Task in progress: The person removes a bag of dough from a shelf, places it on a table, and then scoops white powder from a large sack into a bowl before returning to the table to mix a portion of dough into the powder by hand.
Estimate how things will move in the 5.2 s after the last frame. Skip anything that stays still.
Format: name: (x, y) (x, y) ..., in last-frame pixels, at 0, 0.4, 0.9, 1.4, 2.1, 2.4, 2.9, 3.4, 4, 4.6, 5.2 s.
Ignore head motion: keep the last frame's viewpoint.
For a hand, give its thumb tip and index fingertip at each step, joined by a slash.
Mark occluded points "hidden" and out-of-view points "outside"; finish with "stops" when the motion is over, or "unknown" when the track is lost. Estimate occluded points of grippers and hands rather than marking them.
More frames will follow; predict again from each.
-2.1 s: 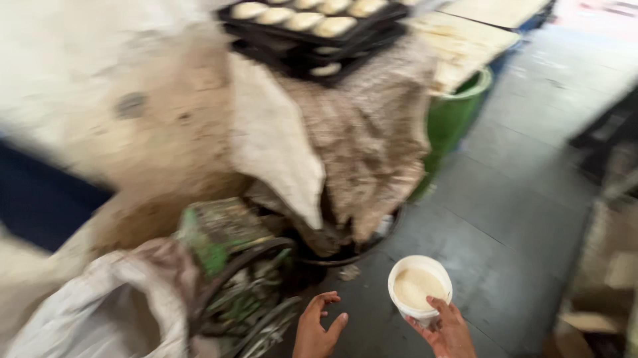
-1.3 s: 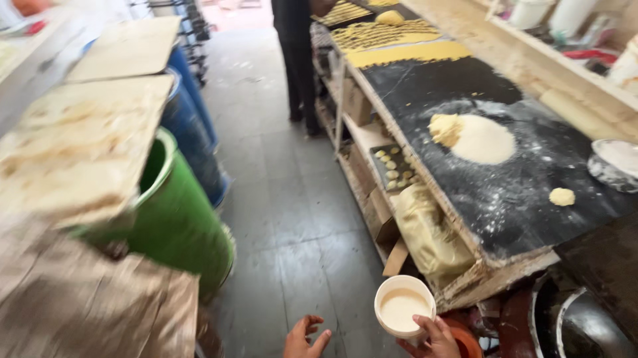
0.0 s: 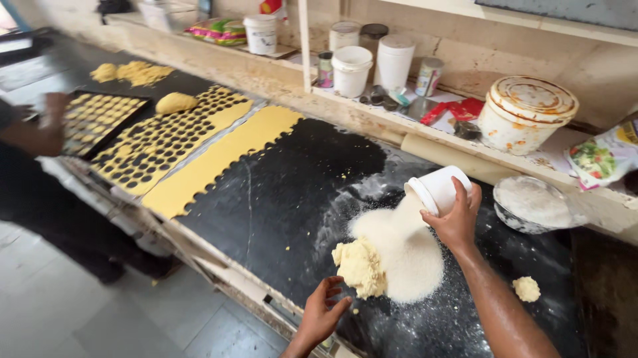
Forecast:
small white plastic tub: (439, 192) (445, 176) (468, 189) (457, 210) (501, 312) outside outside outside outside outside (625, 289)
small dough ball: (526, 289) (526, 289) (526, 289) (526, 289) (526, 289) (526, 289) (526, 289) (526, 289) (547, 293) (543, 320) (534, 318)
left hand: (349, 298)/(340, 279) (334, 277)/(332, 263) (317, 274)/(319, 257) (322, 286)/(329, 269) (322, 297)/(325, 281) (345, 339)/(350, 320) (401, 356)/(407, 335) (513, 328)/(512, 310) (546, 308)/(545, 275) (545, 338)/(536, 296) (506, 324)/(506, 299)
right hand: (422, 213)/(456, 177) (425, 202)/(472, 163) (453, 197)/(522, 188) (442, 228)/(499, 208) outside/(520, 323) outside outside outside outside (630, 318)/outside (603, 314)/outside

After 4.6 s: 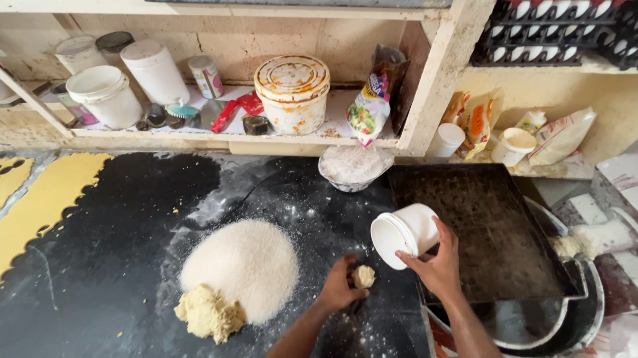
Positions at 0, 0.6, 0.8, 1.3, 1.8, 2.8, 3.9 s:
small white plastic tub: (405, 235) (391, 232) (390, 231) (388, 235) (390, 236) (398, 239) (398, 237)
left hand: (366, 293)/(355, 257) (346, 290)/(343, 265) (345, 291)/(343, 266) (341, 279)/(341, 266) (339, 276)/(343, 267) (336, 276)/(342, 269) (305, 274)/(313, 267)
right hand: (400, 254)/(438, 217) (383, 261)/(410, 216) (382, 260)/(410, 216) (380, 262)/(414, 218) (384, 261)/(420, 219) (392, 260)/(432, 226) (390, 260)/(433, 228)

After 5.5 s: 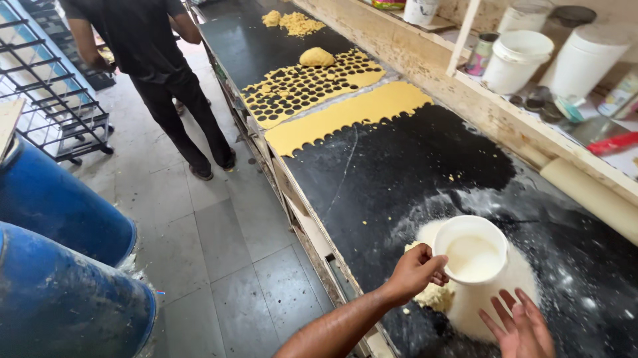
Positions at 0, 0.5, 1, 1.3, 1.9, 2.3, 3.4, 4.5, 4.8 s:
small white plastic tub: (471, 250) (430, 227) (449, 250) (458, 282) (487, 313) (469, 301) (478, 309) (473, 305) (484, 306)
left hand: (444, 256)/(438, 263) (406, 237)/(403, 240) (420, 255)/(417, 260) (429, 284)/(435, 284) (455, 307)/(457, 310) (441, 299)/(443, 302) (450, 307)/(452, 308) (445, 304)/(447, 305) (455, 305)/(457, 306)

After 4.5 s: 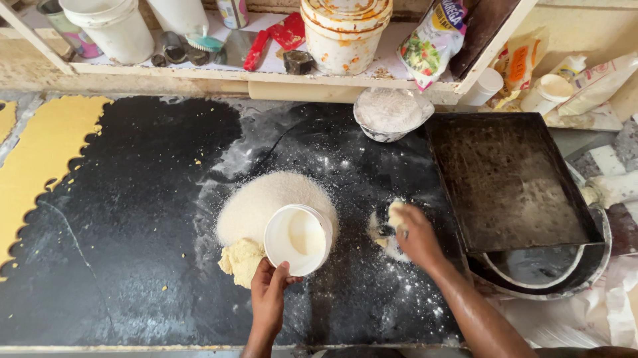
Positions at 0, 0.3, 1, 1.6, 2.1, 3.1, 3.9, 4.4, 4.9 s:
small white plastic tub: (298, 240) (303, 233) (313, 236) (308, 239) (313, 239) (305, 235) stops
small dough ball: (397, 215) (387, 227) (395, 230) (391, 242) (399, 248) (391, 234) (414, 228) (400, 231) (396, 221)
left hand: (283, 263)/(286, 259) (288, 256)/(291, 253) (297, 259)/(300, 259) (292, 262)/(295, 260) (297, 262)/(298, 265) (288, 256)/(291, 254) (291, 258)/(292, 259) stops
right hand: (397, 232)/(395, 214) (380, 244)/(380, 221) (398, 246)/(394, 225) (399, 250)/(394, 241) (397, 246)/(396, 224) (392, 240)/(387, 232) (411, 231)/(410, 222) (394, 243)/(401, 224) (389, 242)/(393, 215)

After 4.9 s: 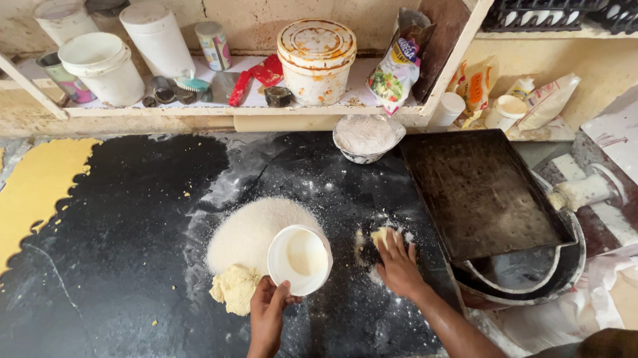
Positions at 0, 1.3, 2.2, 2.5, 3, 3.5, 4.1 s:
small white plastic tub: (300, 260) (306, 259) (307, 258) (308, 257) (314, 258) stops
small dough ball: (384, 238) (395, 256) (399, 267) (400, 281) (402, 303) (382, 257) (393, 280)
left hand: (284, 281)/(286, 283) (290, 279)/(289, 284) (292, 280)/(292, 284) (293, 278)/(293, 281) (300, 279)/(298, 284) stops
right hand: (379, 259)/(380, 233) (390, 260)/(391, 247) (397, 271)/(394, 260) (399, 278)/(398, 261) (405, 306)/(396, 296) (379, 263)/(381, 237) (394, 284)/(385, 270)

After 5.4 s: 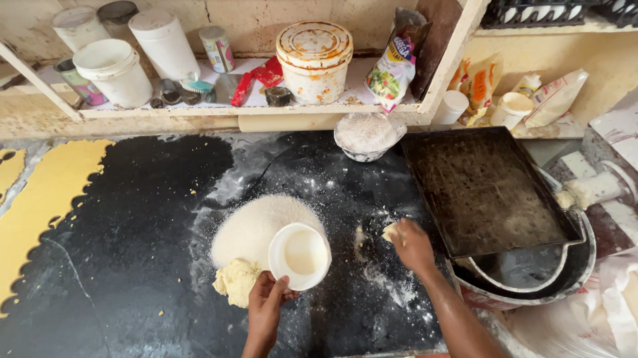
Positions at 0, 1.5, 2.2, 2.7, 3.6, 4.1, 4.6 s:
small white plastic tub: (300, 257) (293, 258) (314, 256) (309, 249) (329, 251) (328, 255) (325, 260)
small dough ball: (391, 233) (391, 251) (390, 257) (397, 256) (409, 254) (390, 264) (404, 222)
left hand: (284, 276)/(283, 280) (277, 281)/(278, 284) (296, 274)/(296, 280) (295, 273)/(295, 275) (312, 269)/(310, 274) (312, 275)/(310, 278) (309, 278)/(308, 282)
right hand: (387, 236)/(393, 224) (392, 256)/(389, 242) (389, 266)/(388, 250) (361, 273)/(363, 257) (405, 270)/(409, 249) (394, 281)/(384, 267) (407, 238)/(403, 219)

